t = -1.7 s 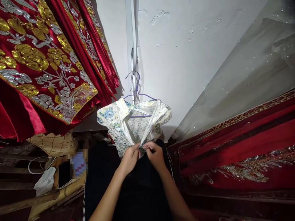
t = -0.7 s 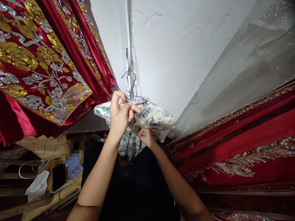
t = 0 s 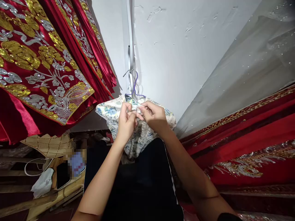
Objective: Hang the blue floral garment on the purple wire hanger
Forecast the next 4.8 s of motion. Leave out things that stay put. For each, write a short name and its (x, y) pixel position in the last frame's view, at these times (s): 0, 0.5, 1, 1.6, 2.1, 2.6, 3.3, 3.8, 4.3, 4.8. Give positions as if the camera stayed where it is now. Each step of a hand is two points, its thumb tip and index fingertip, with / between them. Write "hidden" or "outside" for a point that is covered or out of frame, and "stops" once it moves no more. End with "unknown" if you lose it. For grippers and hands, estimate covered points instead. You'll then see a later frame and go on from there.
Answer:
blue floral garment: (136, 129) (150, 129) (142, 133) (142, 146) (141, 138) (129, 130) (141, 129) (141, 128) (146, 123) (115, 155)
purple wire hanger: (134, 96) (134, 96) (134, 96) (134, 96) (134, 96) (138, 100) (136, 99) (134, 96) (149, 83) (107, 138)
left hand: (138, 113)/(132, 112) (137, 126)/(129, 119) unknown
right hand: (141, 107)/(141, 111) (201, 121)/(198, 129) (177, 131)/(174, 133) (139, 133)/(134, 144) (150, 116)/(148, 117) (149, 115)/(152, 119) (169, 116)/(168, 117) (178, 111)/(158, 115) (183, 121)/(175, 125) (144, 131)/(142, 119)

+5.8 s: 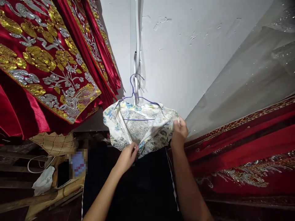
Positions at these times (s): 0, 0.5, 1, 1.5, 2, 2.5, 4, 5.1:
blue floral garment: (139, 128) (135, 125) (137, 127) (135, 129) (150, 128) (136, 128) (127, 136) (130, 139)
purple wire hanger: (136, 103) (136, 103) (136, 103) (136, 103) (136, 103) (136, 103) (136, 103) (144, 106)
left hand: (138, 148)/(138, 151) (138, 146)/(134, 144) (141, 106)/(128, 106) (136, 115)/(127, 115) (128, 116)/(115, 108) (103, 113)/(105, 116) (108, 137)/(104, 142) (115, 117)/(116, 109)
right hand: (176, 122)/(176, 118) (135, 150)/(136, 152) (140, 139)/(143, 140) (138, 110)/(137, 112) (201, 118)/(205, 120) (167, 132)/(171, 129) (140, 113)/(138, 111) (151, 126)/(148, 120)

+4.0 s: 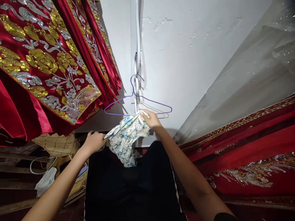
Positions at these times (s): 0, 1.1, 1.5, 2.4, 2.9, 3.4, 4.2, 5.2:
blue floral garment: (128, 136) (132, 140) (137, 135) (140, 132) (135, 132) (137, 142) (132, 130) (128, 132)
purple wire hanger: (137, 103) (145, 107) (139, 105) (139, 98) (137, 99) (116, 120) (146, 100) (137, 101)
left hand: (110, 138)/(105, 143) (116, 118)/(117, 110) (112, 119)/(115, 112) (111, 104)/(114, 117) (100, 108)/(111, 111) (116, 108)/(116, 113) (107, 114)/(113, 112) (120, 151)/(120, 150)
right hand: (141, 114)/(139, 112) (152, 126)/(149, 120) (165, 113)/(167, 100) unknown

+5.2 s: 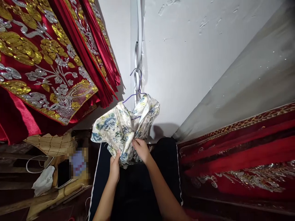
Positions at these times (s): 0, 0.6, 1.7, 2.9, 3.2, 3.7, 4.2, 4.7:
blue floral garment: (127, 130) (127, 130) (133, 125) (137, 125) (144, 124) (139, 130) (152, 131) (149, 131)
left hand: (119, 151)/(119, 149) (126, 152)/(126, 148) (139, 150)/(138, 154) unknown

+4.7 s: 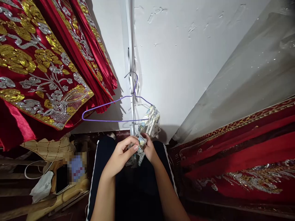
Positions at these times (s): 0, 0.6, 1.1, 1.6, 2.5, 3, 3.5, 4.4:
blue floral garment: (145, 134) (137, 152) (140, 144) (133, 146) (140, 136) (146, 132) (140, 130) (141, 129)
purple wire hanger: (127, 107) (127, 107) (127, 107) (127, 107) (143, 104) (138, 100) (138, 100) (140, 89)
left hand: (139, 146)/(139, 150) (139, 144)/(140, 145) (129, 150)/(128, 152) (117, 144)/(113, 147) (114, 114)/(119, 108) (105, 114)/(107, 113) (102, 125)/(102, 122) (112, 129)/(106, 115)
right hand: (138, 141)/(140, 136) (143, 137)/(132, 145) (151, 126)/(150, 121) (151, 123)/(154, 125) (166, 121)/(173, 106) (183, 115)/(176, 116) unknown

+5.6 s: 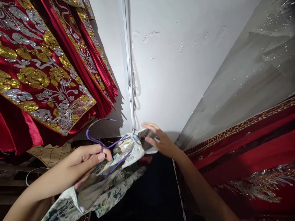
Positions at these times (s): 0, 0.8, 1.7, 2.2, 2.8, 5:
blue floral garment: (111, 175) (137, 133) (132, 132) (133, 134) (130, 134) (141, 141)
purple wire hanger: (110, 155) (127, 104) (125, 110) (125, 110) (125, 110) (139, 116)
left hand: (104, 157)/(110, 162) (126, 146)/(129, 132) (138, 156)/(137, 153) (135, 124)/(124, 124) (130, 120)/(121, 123) (118, 116)/(110, 109)
right hand: (147, 140)/(144, 128) (169, 111)/(167, 113) (134, 163)/(134, 162) (136, 152)/(136, 158) (136, 140)/(136, 140) unknown

